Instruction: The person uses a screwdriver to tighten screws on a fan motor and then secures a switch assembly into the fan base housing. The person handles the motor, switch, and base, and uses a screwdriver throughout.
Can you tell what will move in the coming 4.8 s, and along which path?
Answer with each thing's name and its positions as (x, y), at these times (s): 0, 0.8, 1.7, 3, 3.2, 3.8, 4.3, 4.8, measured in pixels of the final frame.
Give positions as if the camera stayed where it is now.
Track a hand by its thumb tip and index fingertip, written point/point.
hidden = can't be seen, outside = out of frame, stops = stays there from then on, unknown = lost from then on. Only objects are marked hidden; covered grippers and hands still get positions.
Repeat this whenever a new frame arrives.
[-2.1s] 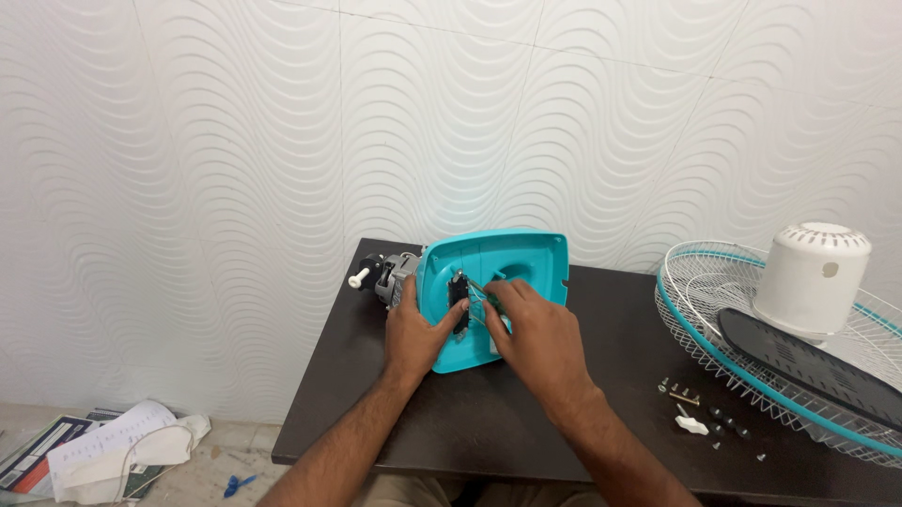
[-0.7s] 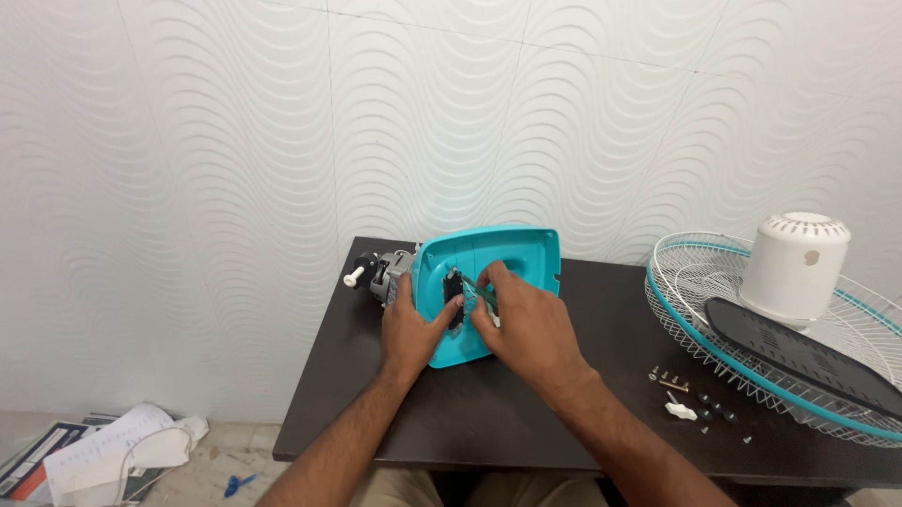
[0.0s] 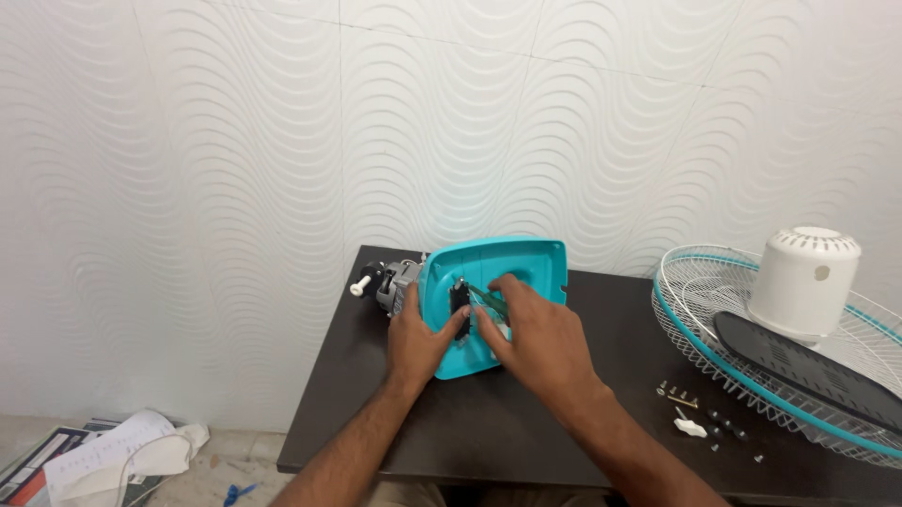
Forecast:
right hand: (481, 310)/(500, 299) (484, 300)/(503, 296) (489, 308)/(503, 286) (485, 294)/(511, 303) (483, 306)/(501, 290) (476, 304)/(493, 285) (477, 292)/(503, 303) (487, 304)/(492, 292)

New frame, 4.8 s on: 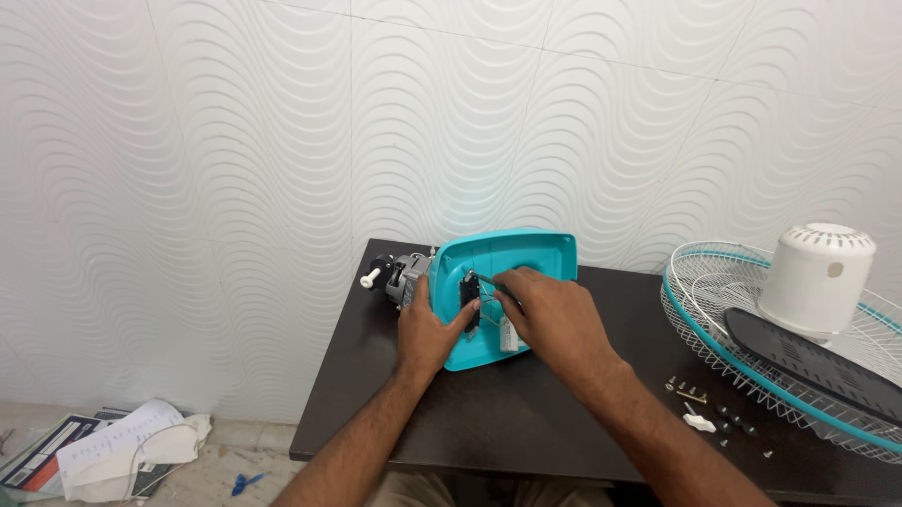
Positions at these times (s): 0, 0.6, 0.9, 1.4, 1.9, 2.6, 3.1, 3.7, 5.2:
green screwdriver: (500, 287) (501, 284) (500, 285) (499, 283) (503, 279) (599, 352) (585, 366) stops
small silver screw: (724, 442) (724, 442) (724, 442) (724, 442) (724, 442) (724, 442) (724, 442) (736, 449) (515, 325)
right hand: (496, 296)/(501, 284) (490, 284)/(503, 285) (495, 291)/(503, 285) (490, 284)/(498, 287) (494, 276)/(500, 283) (603, 362)/(610, 342) (588, 375)/(598, 357) (743, 459)/(754, 451) (525, 338)/(516, 328)

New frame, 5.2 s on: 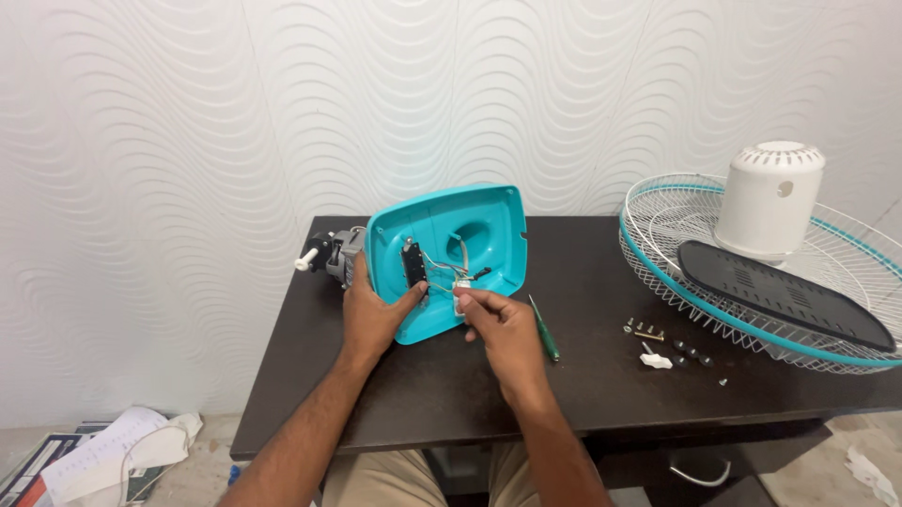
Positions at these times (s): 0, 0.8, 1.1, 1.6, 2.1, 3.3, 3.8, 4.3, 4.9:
small silver screw: (457, 292) (432, 319) (423, 307) (428, 303) stops
right hand: (463, 303)/(456, 294) (430, 324)/(433, 317) (419, 314)/(423, 306) (423, 308)/(428, 301) stops

